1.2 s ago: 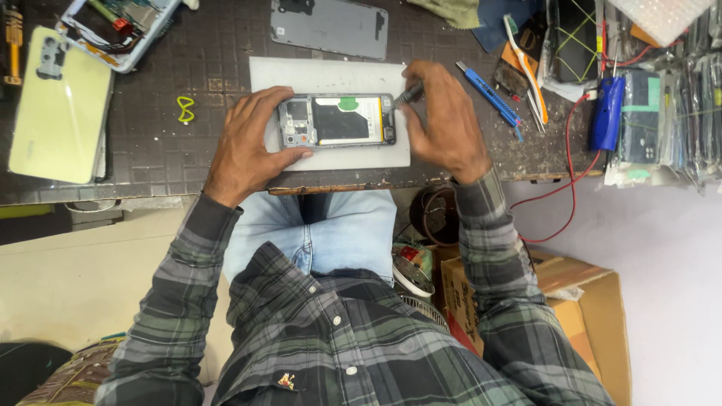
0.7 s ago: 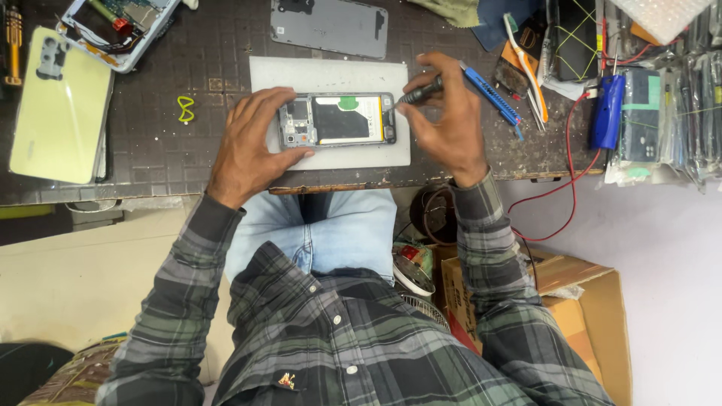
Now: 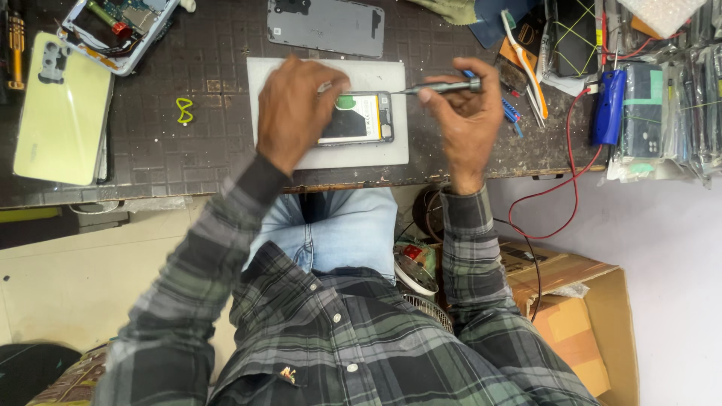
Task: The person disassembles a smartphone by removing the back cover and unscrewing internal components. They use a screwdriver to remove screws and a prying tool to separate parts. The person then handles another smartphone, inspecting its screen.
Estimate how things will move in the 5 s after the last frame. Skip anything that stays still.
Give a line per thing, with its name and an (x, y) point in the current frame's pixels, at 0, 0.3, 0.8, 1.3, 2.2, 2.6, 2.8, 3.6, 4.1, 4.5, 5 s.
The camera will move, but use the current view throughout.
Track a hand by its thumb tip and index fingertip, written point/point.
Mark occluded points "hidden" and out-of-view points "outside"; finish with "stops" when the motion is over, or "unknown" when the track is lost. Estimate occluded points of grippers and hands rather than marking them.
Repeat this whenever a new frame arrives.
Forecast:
black smartphone with open back: (342, 118) (342, 118) (342, 118) (347, 119) (297, 84) (299, 110) (303, 112) (279, 99) (272, 101) (267, 105) (268, 107)
grey precision screwdriver: (440, 87) (458, 91) (453, 87) (440, 116) stops
blue utility knife: (496, 99) (496, 99) (496, 99) (479, 87) (445, 127) (470, 132) (462, 118) (378, 156) (368, 166) stops
left hand: (347, 86)/(342, 81) (327, 22)/(330, 13) (356, 152)/(353, 96) (342, 150)/(348, 94) (302, 94)/(295, 70) (307, 118)/(298, 94) (312, 122)/(302, 98) (306, 120)/(265, 77) (297, 120)/(256, 77) (296, 124)/(256, 80) (297, 129)/(253, 83)
right hand: (427, 91)/(457, 61) (449, 98)/(456, 90) (463, 97)/(470, 80) (473, 93)/(480, 79) (441, 131)/(432, 102) (487, 133)/(464, 121) (478, 125)/(454, 104) (358, 153)/(355, 146) (335, 159)/(335, 151) (336, 163)/(334, 153) (336, 164)/(336, 157)

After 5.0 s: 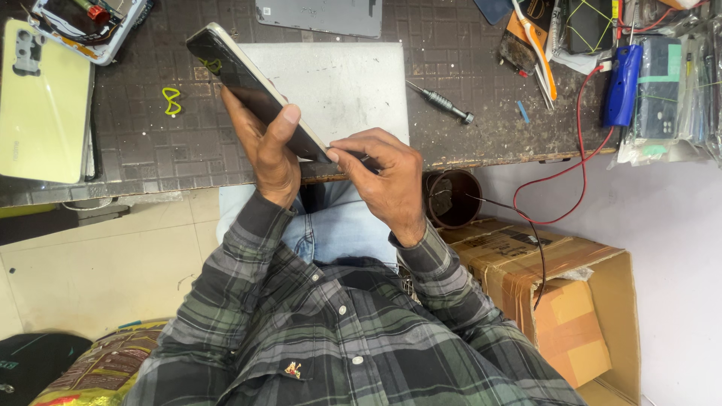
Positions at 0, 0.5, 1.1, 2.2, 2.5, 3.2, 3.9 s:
black smartphone with open back: (258, 94) (261, 97) (269, 102) (268, 94) (274, 84) (284, 89) (285, 87)
grey precision screwdriver: (441, 101) (441, 101) (441, 101) (449, 81) (483, 57) stops
blue utility knife: (363, 161) (364, 161) (368, 175) (506, 77) stops
left hand: (292, 116)/(244, 66) (298, 121)/(246, 66) (294, 124)/(267, 73) (281, 120)/(243, 68) (291, 117)/(256, 67) (303, 117)/(273, 71) (299, 114)/(272, 67)
right hand: (334, 153)/(334, 145) (331, 154)/(331, 147) (330, 158)/(327, 158) (442, 85)/(452, 66) (395, 109)/(388, 100) (345, 135)/(345, 135) (348, 123)/(345, 125)

